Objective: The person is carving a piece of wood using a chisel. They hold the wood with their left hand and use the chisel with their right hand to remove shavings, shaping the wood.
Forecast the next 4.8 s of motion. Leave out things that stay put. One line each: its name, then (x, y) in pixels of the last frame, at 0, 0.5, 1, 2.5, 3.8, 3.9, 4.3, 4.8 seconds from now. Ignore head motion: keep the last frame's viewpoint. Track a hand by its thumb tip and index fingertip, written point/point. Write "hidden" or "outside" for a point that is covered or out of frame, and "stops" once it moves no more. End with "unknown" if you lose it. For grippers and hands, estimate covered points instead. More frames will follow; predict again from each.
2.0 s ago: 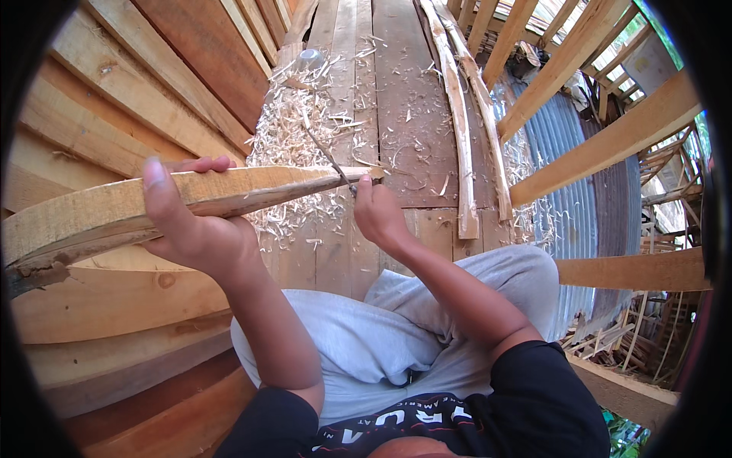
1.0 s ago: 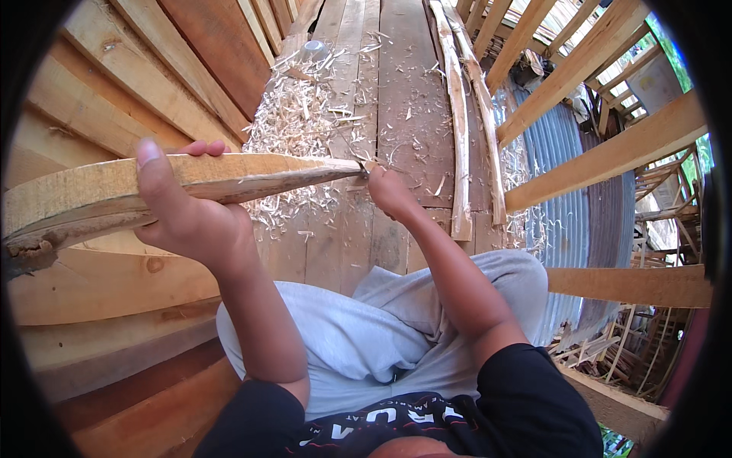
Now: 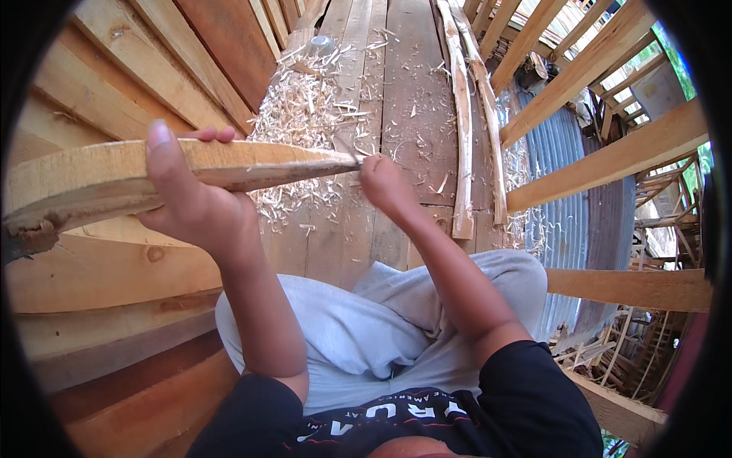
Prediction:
long tapered wooden stick: (208, 165) (212, 167) (211, 162) (157, 164) (218, 163) (218, 162) (212, 165) (162, 185)
carving knife with dark handle: (358, 161) (365, 165) (365, 160) (422, 138) (414, 135) (456, 130) (411, 102) (373, 159)
left hand: (160, 125)/(159, 139) (163, 117)/(164, 133) (158, 122)/(150, 136) (174, 121)/(170, 123) (153, 129)/(174, 140) (153, 129)/(174, 141) (153, 133)/(176, 142) (189, 134)/(156, 126)
right hand: (371, 159)/(372, 179) (380, 161)/(382, 172) (378, 158)/(378, 173) (422, 132)/(435, 150) (417, 122)/(413, 144) (462, 120)/(449, 135) (413, 109)/(411, 121) (378, 166)/(384, 184)

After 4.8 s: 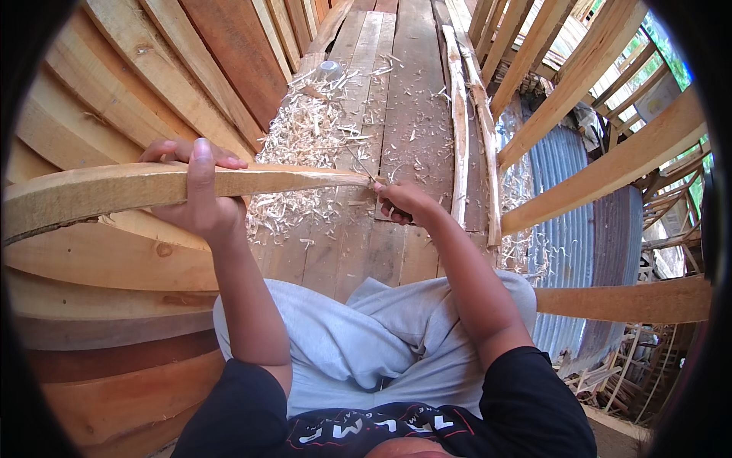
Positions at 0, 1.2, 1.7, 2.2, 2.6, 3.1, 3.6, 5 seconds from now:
long tapered wooden stick: (177, 184) (182, 180) (187, 181) (187, 180) (187, 182) (190, 178) stops
carving knife with dark handle: (373, 180) (345, 176) (349, 177) (348, 178) (350, 175) (351, 174) (354, 173) (358, 172)
left hand: (202, 145)/(176, 136) (215, 140)/(189, 150) (208, 136)/(192, 148) (209, 137)/(195, 147) (209, 141)/(200, 157) (206, 136)/(201, 149) (210, 136)/(203, 151) (211, 136)/(197, 145)
right hand: (377, 186)/(383, 204) (375, 186)/(374, 198) (369, 172)/(376, 194) (377, 174)/(383, 192) (374, 174)/(379, 191) (375, 174)/(381, 192) (373, 172)/(381, 190) (383, 166)/(389, 189)

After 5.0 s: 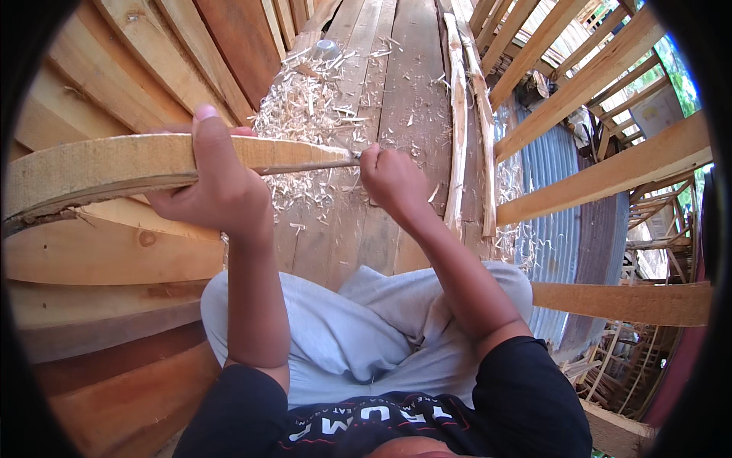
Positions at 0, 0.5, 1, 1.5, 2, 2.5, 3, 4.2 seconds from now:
long tapered wooden stick: (181, 158) (180, 153) (185, 156) (183, 157) (177, 157) (175, 151) (133, 147) (138, 137)
carving knife with dark handle: (355, 156) (374, 152) (389, 164) (380, 163) (374, 162) (347, 154) (349, 153) (369, 152)
left hand: (206, 108)/(188, 119) (204, 106)/(162, 116) (209, 111)/(197, 130) (203, 110)/(194, 125) (197, 108)/(166, 120) (203, 104)/(162, 112) (210, 112)/(171, 116) (251, 99)/(214, 104)
right hand: (381, 150)/(385, 174) (391, 145)/(402, 164) (401, 158)/(405, 176) (393, 164)/(396, 175) (385, 159)/(386, 178) (367, 150)/(366, 174) (365, 147)/(369, 172) (365, 167)/(367, 149)

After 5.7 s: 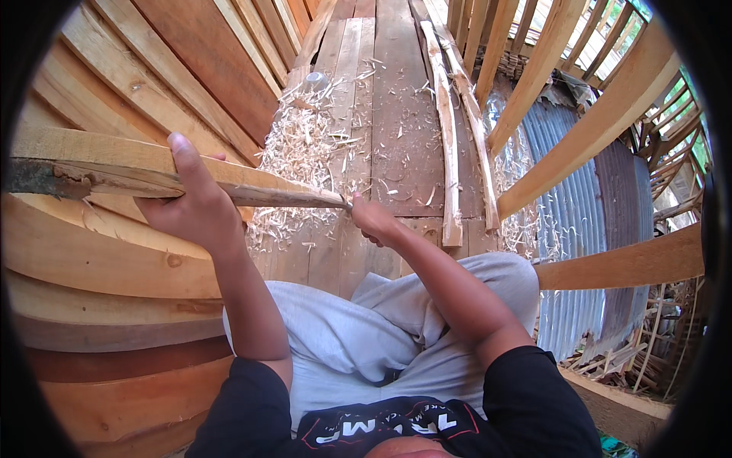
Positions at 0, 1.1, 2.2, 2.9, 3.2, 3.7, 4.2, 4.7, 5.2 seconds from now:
long tapered wooden stick: (212, 181) (171, 175) (164, 180) (168, 176) (168, 176) (173, 172) (168, 176) (162, 180) (169, 177)
carving knife with dark handle: (347, 205) (309, 189) (323, 193) (331, 190) (328, 192) (343, 191) (342, 195) (313, 191) (340, 193)
left hand: (179, 135)/(148, 142) (187, 133)/(150, 151) (177, 141)/(142, 161) (174, 139)/(143, 159) (177, 141)/(146, 160) (178, 139)/(143, 159) stops
right hand: (353, 196)/(354, 225) (327, 182)/(334, 207) (339, 189)/(344, 206) (345, 186)/(347, 203) (340, 185)/(347, 205) (346, 187)/(353, 206) (354, 185)/(358, 199) (336, 187)/(344, 202) (351, 190)/(358, 205)

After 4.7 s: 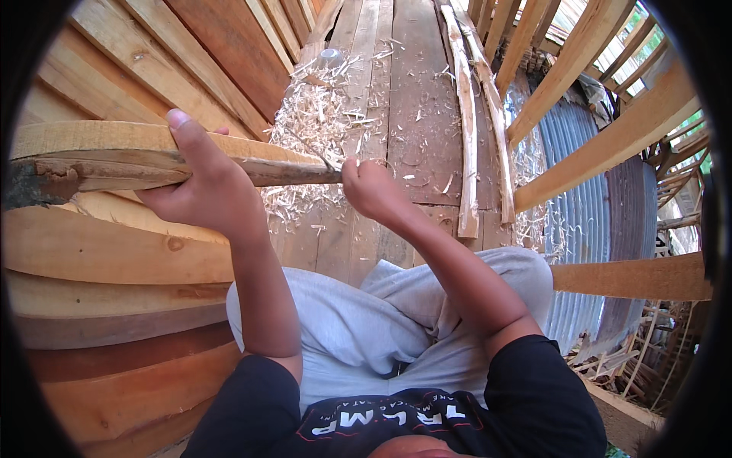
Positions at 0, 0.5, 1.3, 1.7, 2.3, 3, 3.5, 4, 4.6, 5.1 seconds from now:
long tapered wooden stick: (167, 152) (175, 149) (170, 151) (176, 159) (229, 152) (225, 154) (171, 146) (174, 148) (179, 143) (180, 143)
carving knife with dark handle: (332, 169) (360, 173) (342, 171) (340, 172) (365, 178) (347, 171) (353, 176) (319, 172) (332, 170) (367, 148)
left hand: (180, 112)/(142, 132) (185, 108)/(140, 130) (186, 109)/(150, 121) (199, 118)/(186, 125) (184, 105)/(148, 119) (172, 110)/(136, 129) (190, 111)/(189, 112) (182, 107)/(173, 113) (193, 101)/(181, 107) (194, 102)/(187, 113)
right hand: (356, 167)/(363, 183) (372, 171)/(377, 188) (368, 173)/(375, 187) (369, 179)/(370, 187) (378, 184)/(382, 194) (371, 168)/(371, 193) (374, 168)/(378, 191) (359, 176)/(366, 197) (368, 176)/(378, 192) (398, 156)/(408, 164)

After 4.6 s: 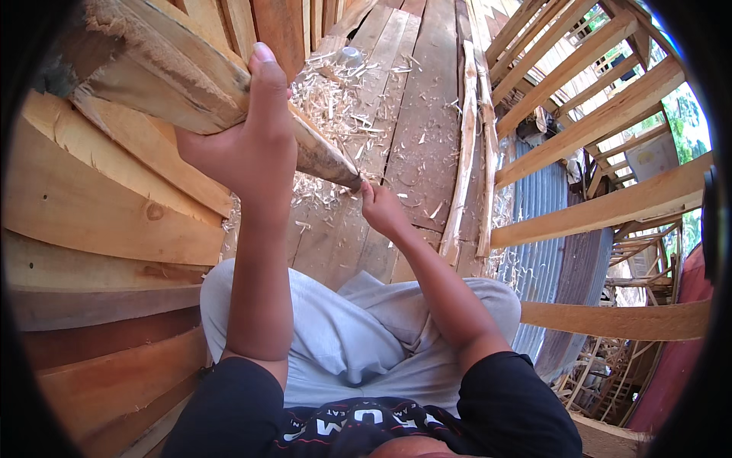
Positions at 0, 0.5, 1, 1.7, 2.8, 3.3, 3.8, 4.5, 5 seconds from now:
long tapered wooden stick: (223, 94) (225, 95) (226, 95) (223, 101) (269, 134) (252, 140) (235, 146) (213, 157) (237, 164)
carving knife with dark handle: (359, 176) (394, 164) (371, 179) (366, 176) (431, 177) (423, 177) stops
left hand: (267, 50)/(241, 50) (268, 51)/(248, 60) (268, 53)/(251, 58) (258, 55)/(234, 56) (242, 71)/(223, 72) (235, 68)/(217, 64) (215, 74)/(203, 70) (202, 73)/(192, 76) (216, 63)/(206, 69)
right hand: (364, 185)/(367, 202) (396, 172)/(401, 181) (380, 179)/(372, 194) (365, 174)/(374, 196) (416, 178)/(433, 174) (369, 189)/(392, 145) (360, 153)/(362, 142) (388, 149)/(397, 143) (419, 192)/(424, 191)

